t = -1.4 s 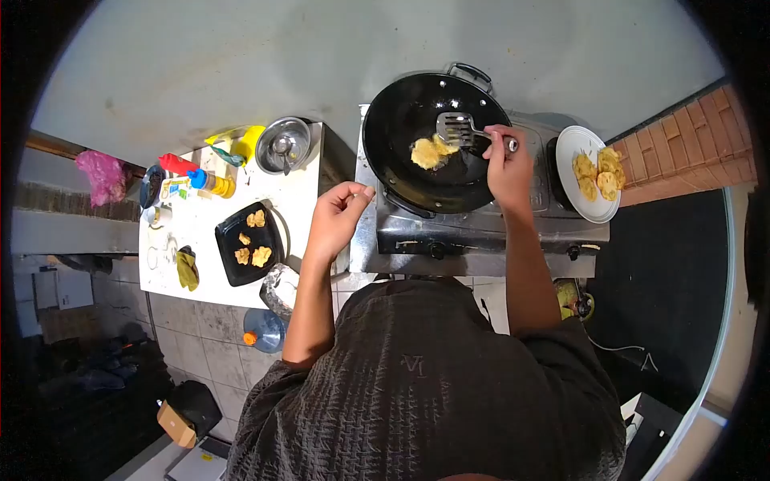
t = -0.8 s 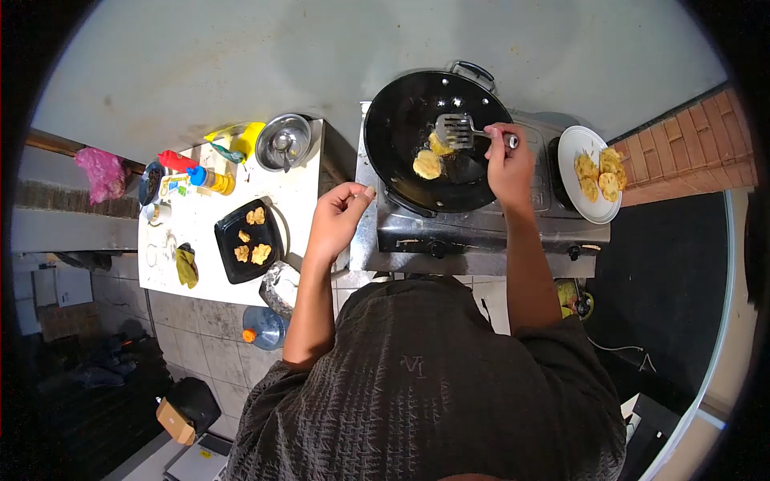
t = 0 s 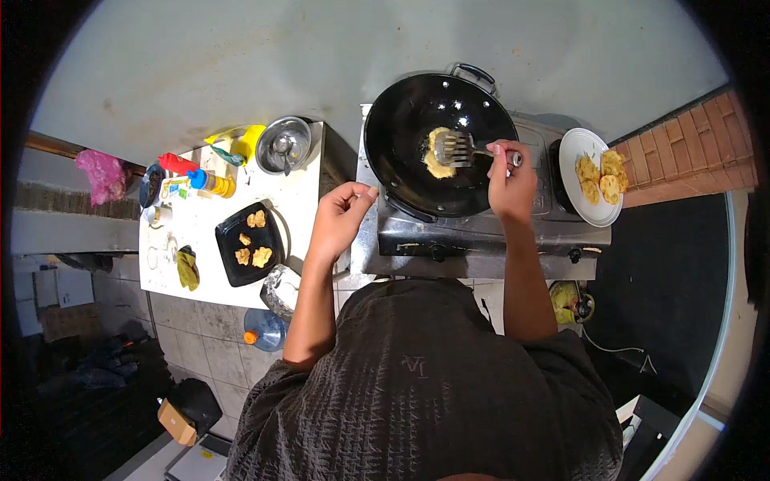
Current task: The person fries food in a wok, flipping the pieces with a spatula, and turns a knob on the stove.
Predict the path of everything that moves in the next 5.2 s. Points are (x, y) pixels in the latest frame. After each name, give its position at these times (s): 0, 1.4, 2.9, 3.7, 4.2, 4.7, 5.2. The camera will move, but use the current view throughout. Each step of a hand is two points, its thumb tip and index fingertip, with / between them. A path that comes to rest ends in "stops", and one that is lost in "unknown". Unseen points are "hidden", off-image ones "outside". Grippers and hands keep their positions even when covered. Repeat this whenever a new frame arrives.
slotted metal spatula: (472, 150) (466, 133) (464, 137) (457, 140) (459, 142) (466, 145) (468, 144)
right hand: (497, 148)/(497, 146) (492, 135)/(489, 131) (498, 130)/(500, 130) (496, 128)/(497, 128) (500, 128)/(499, 129) (507, 131)/(506, 134) (507, 132)/(506, 134)

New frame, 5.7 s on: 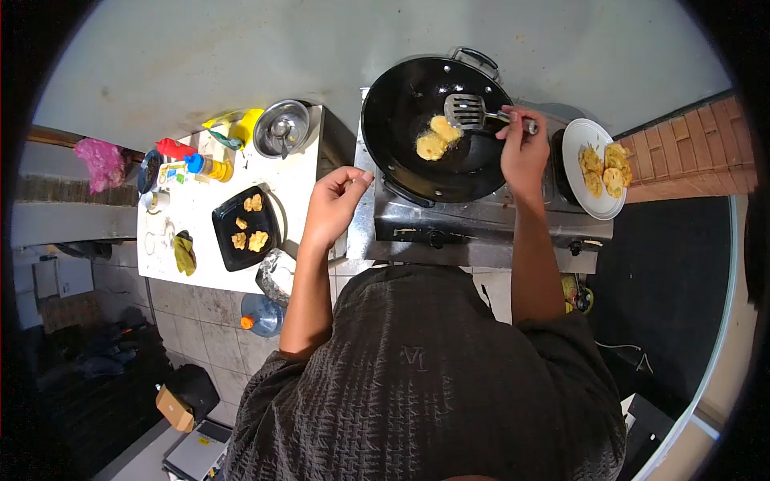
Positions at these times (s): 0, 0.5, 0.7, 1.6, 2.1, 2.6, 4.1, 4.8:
slotted metal spatula: (484, 115) (475, 118) (480, 117) (472, 126) (491, 116) (488, 117) (467, 116) (482, 126)
round golden fritter: (431, 146) (431, 146) (431, 146) (431, 146) (431, 146) (431, 146) (447, 158) (457, 131)
round golden fritter: (445, 127) (445, 127) (445, 127) (454, 128) (447, 137) (452, 127) (436, 137) (440, 152)
left hand: (369, 176)/(369, 184) (380, 178)/(380, 186) (389, 182)/(387, 188) (404, 196)/(401, 191) (408, 207)/(407, 192) stops
right hand: (515, 115)/(515, 113) (503, 115)/(501, 114) (507, 117)/(506, 116) (503, 117)/(502, 116) (512, 105)/(512, 105) (511, 109)/(509, 109) (490, 104)/(491, 103) (501, 115)/(502, 113)

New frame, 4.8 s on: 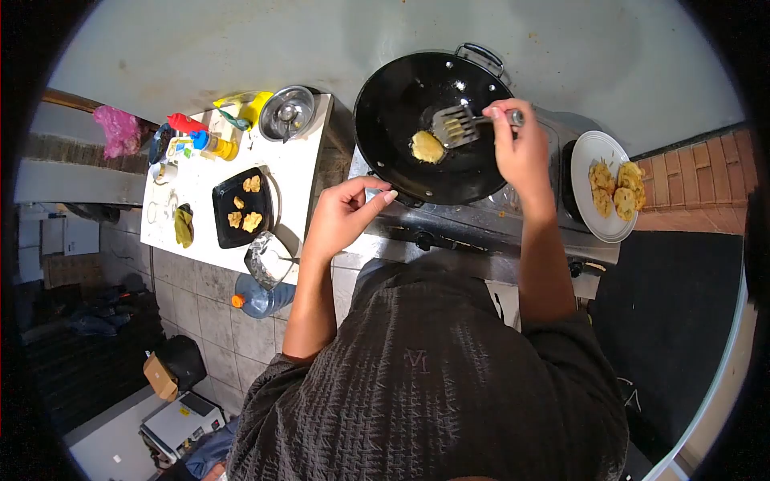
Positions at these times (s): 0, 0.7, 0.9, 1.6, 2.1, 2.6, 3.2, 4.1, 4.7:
slotted metal spatula: (474, 121) (456, 115) (461, 113) (477, 116) (459, 111) (476, 114) (463, 105) (474, 117) (471, 122)
round golden fritter: (454, 127) (420, 130) (420, 127) (416, 144) (435, 149) (452, 128) (422, 115) (427, 140) (439, 136)
round golden fritter: (426, 147) (442, 147) (453, 147) (447, 136) (419, 125) (421, 130) (435, 147) (442, 118) (428, 110)
right hand: (496, 111)/(498, 109) (480, 109)/(481, 107) (480, 110)/(482, 107) (494, 109)/(496, 108) (487, 106)/(485, 103) (496, 111)/(497, 108) (488, 103)/(487, 100) (493, 107)/(495, 105) (490, 116)/(493, 114)

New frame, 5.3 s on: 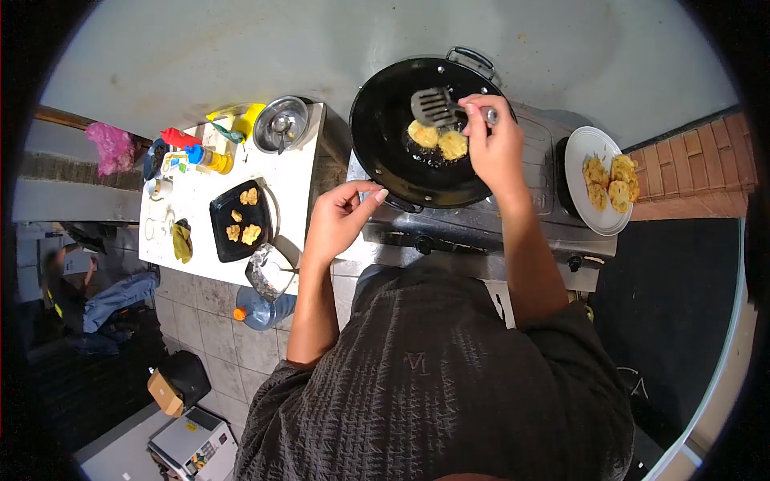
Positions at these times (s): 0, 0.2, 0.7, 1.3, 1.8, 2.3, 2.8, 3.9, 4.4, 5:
slotted metal spatula: (451, 108) (456, 122) (473, 119) (464, 115) (468, 131) (476, 111) (463, 131) (491, 109) (484, 122) (483, 144)
round golden fritter: (452, 144) (452, 146) (443, 138) (429, 131) (427, 118) (426, 140) (436, 149) (448, 137) (432, 137) (428, 147)
round golden fritter: (423, 133) (421, 138) (417, 144) (423, 158) (444, 150) (455, 126) (447, 115) (421, 137) (412, 138) (427, 131)
right hand: (472, 108)/(474, 105) (472, 115)/(473, 113) (494, 116)/(493, 114) (487, 123)/(487, 120) (494, 130)/(492, 128) (499, 114)/(496, 112) (488, 124)/(488, 122) (511, 98)/(512, 98) (512, 107)/(512, 108) (524, 127)/(524, 127)

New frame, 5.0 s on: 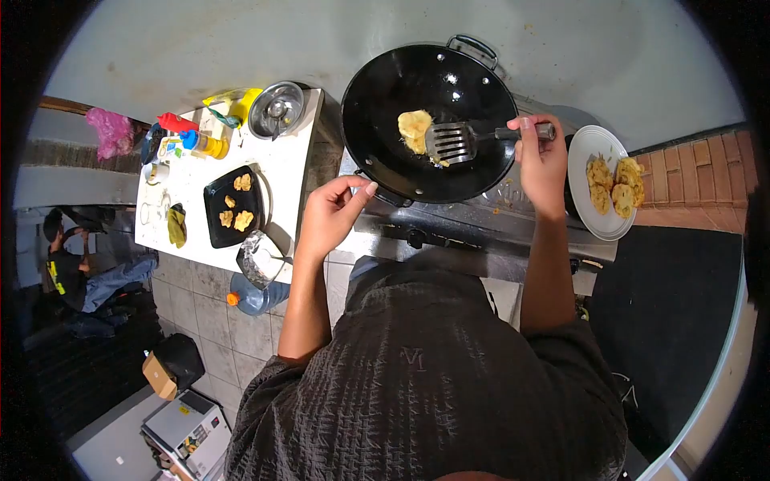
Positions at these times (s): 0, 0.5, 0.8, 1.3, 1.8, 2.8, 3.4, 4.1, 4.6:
slotted metal spatula: (479, 137) (472, 161) (476, 169) (456, 158) (298, 77) (278, 96) (457, 113) (471, 107) (466, 117)
round golden fritter: (419, 141) (419, 141) (419, 141) (419, 141) (419, 141) (419, 141) (419, 141) (419, 141) (437, 140)
right hand: (525, 121)/(524, 121) (525, 173)/(527, 169) (527, 180)/(529, 176) (514, 130)/(515, 137) (351, 51)/(365, 53) (332, 97)/(341, 93) (495, 115)/(493, 113) (498, 108)/(498, 107) (492, 114)/(494, 114)

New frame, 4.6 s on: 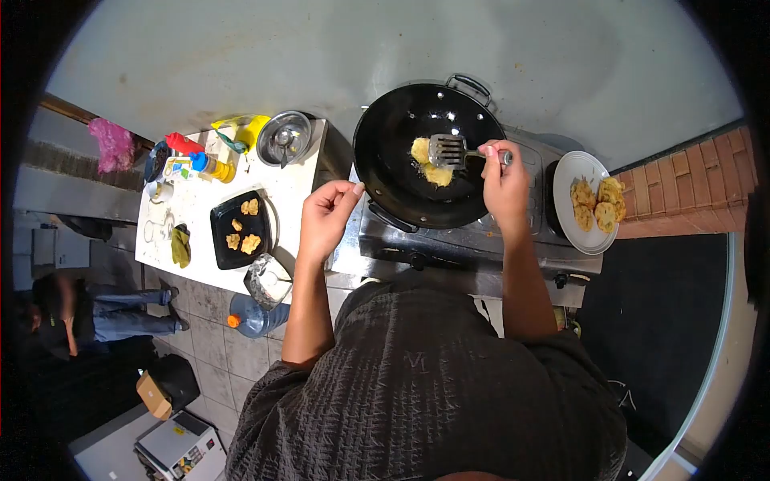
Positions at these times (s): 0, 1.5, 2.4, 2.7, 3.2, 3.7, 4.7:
slotted metal spatula: (466, 153) (508, 193) (478, 177) (483, 158) (459, 146) (452, 143) (476, 148)
left hand: (360, 189)/(360, 195) (391, 171)/(390, 177) (371, 181)/(372, 189) (365, 191)/(366, 200) (365, 200)/(368, 206) (356, 199)/(359, 207) (366, 220)/(369, 228)
right hand: (488, 151)/(489, 150) (529, 216)/(537, 215) (504, 198)/(506, 191) (498, 172)/(499, 166) (473, 150)/(472, 144) (471, 146)/(469, 141) (503, 144)/(503, 140)

